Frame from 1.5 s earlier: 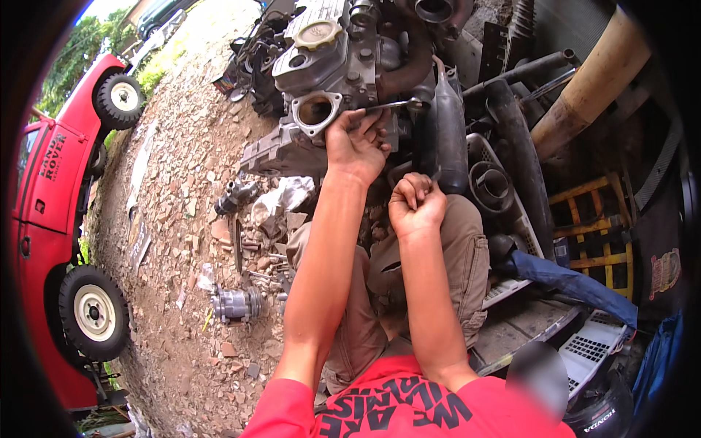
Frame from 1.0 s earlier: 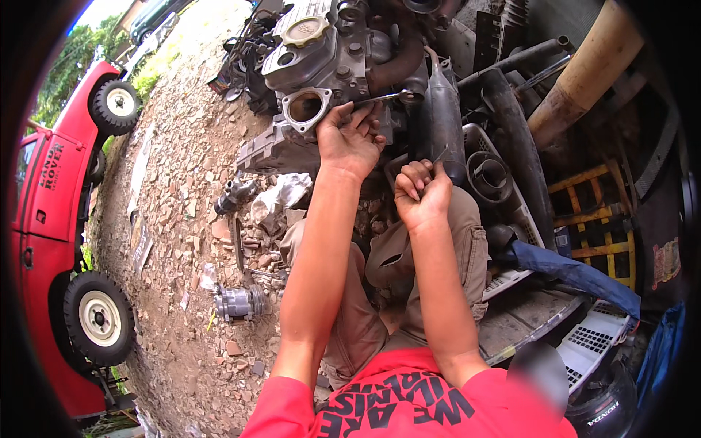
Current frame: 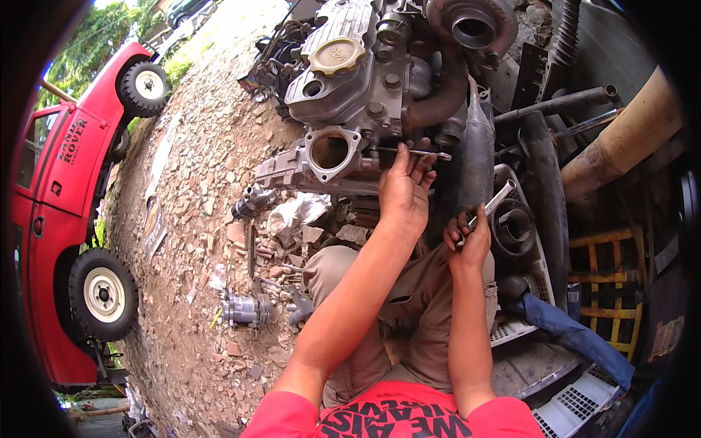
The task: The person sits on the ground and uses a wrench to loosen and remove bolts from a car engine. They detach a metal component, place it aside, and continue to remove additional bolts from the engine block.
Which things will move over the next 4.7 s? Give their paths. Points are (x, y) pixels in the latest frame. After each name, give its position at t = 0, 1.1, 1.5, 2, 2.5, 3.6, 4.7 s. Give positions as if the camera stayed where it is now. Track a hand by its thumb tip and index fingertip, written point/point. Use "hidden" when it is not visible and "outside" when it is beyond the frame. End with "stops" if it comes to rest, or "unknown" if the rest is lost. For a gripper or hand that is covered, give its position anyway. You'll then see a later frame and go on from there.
large steel combination wrench: (486, 210) (484, 213) (497, 202) (480, 119) (479, 125) (432, 196) (421, 178)
left hand: (400, 144)/(410, 144) (394, 142)/(414, 137) (387, 141)/(421, 136) (410, 155)/(409, 145) (395, 137)/(397, 71) unknown
right hand: (485, 206)/(469, 210) (487, 207)/(473, 210) (481, 198)/(467, 198) (451, 140)/(446, 146) (458, 141)/(444, 147) (438, 204)/(435, 217) (421, 184)/(410, 202)

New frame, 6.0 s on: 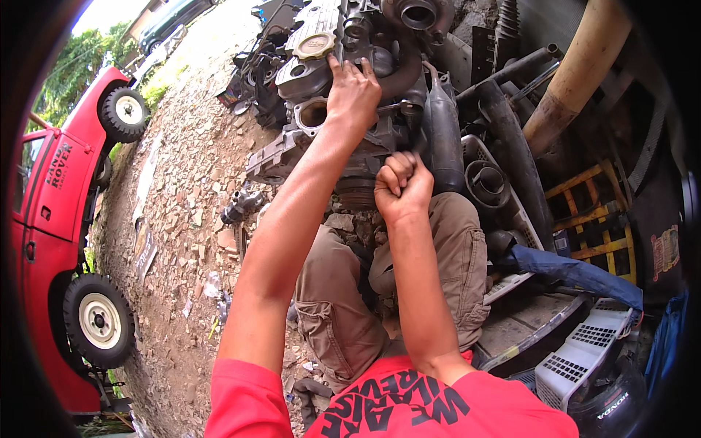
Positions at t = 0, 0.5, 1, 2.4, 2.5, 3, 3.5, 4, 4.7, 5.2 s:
small thin steel wrench: (389, 106) (389, 106) (389, 106) (389, 106) (387, 108) (378, 115) (384, 116) (381, 117) stops
large steel combination wrench: (414, 151) (413, 149) (427, 184) (477, 132) (459, 109) (418, 79) (437, 83) (440, 95) (445, 104) (441, 104)
left hand: (366, 114)/(362, 60) (368, 112)/(364, 58) (368, 110)/(364, 57) (371, 102)/(369, 67) (380, 115)/(382, 86) (407, 223)/(401, 207) (405, 218)/(397, 196) (417, 217)/(405, 193) stops
right hand: (416, 152)/(413, 161) (407, 154)/(406, 169) (423, 172)/(422, 176) (461, 128)/(453, 143) (433, 114)/(431, 127) (395, 113)/(400, 121) (400, 121)/(404, 121) (406, 121)/(409, 122) (404, 126)/(408, 126) (402, 127)/(408, 126)

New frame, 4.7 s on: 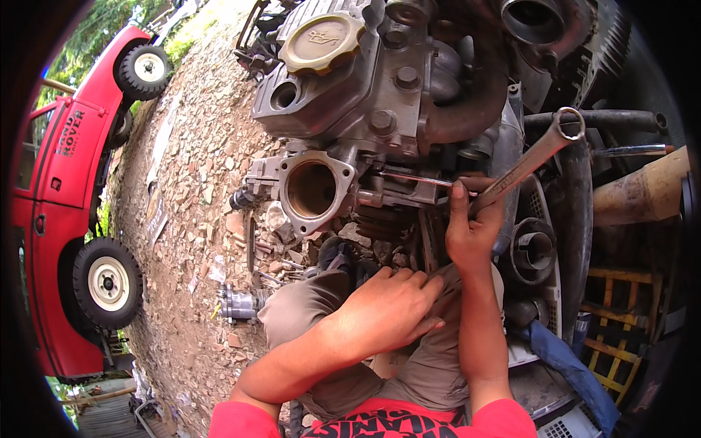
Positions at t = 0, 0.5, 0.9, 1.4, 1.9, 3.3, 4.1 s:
small thin steel wrench: (423, 180) (423, 176) (426, 188) (431, 167) (423, 175) (426, 166) (423, 159)
large steel combination wrench: (522, 168) (516, 162) (529, 195) (540, 164) (507, 146) (514, 151) (553, 161)
left hand: (439, 320)/(432, 279) (436, 315)/(427, 279) (426, 320)/(418, 281) (410, 303)/(399, 255) (398, 303)/(388, 255) (448, 299)/(433, 262) (425, 289)/(413, 253)
right hand: (454, 187)/(460, 183) (451, 185)/(459, 179) (449, 198)/(456, 193) (468, 160)/(469, 163) (460, 172)/(467, 169) (467, 166)/(467, 160) (485, 143)/(472, 134)

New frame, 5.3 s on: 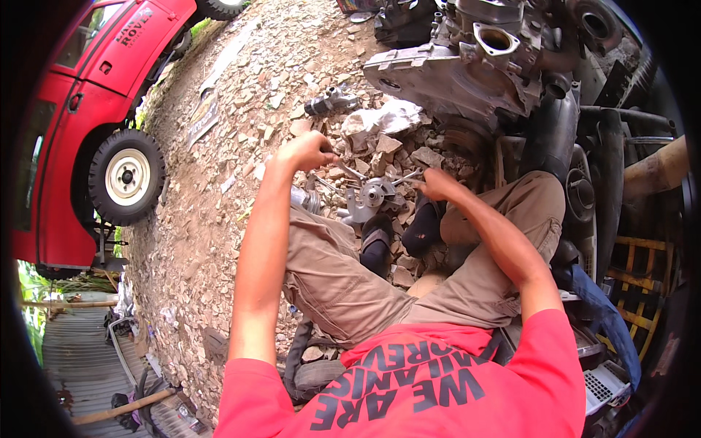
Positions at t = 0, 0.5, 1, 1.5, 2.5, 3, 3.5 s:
small thin steel wrench: (346, 169) (378, 141) (522, 60) (518, 74) (526, 25) (531, 76) (521, 73)
left hand: (335, 158)/(327, 154) (370, 132)/(369, 126) (513, 41)/(508, 32) (507, 38)/(505, 30) (507, 38)/(510, 33) (511, 45)/(508, 41) (516, 47)/(506, 42)
right hand: (416, 185)/(428, 184) (410, 139)/(415, 140) (530, 80)/(520, 80) (542, 80)/(532, 84) (533, 28)/(533, 24) (565, 87)/(554, 84) (554, 87)/(544, 83)

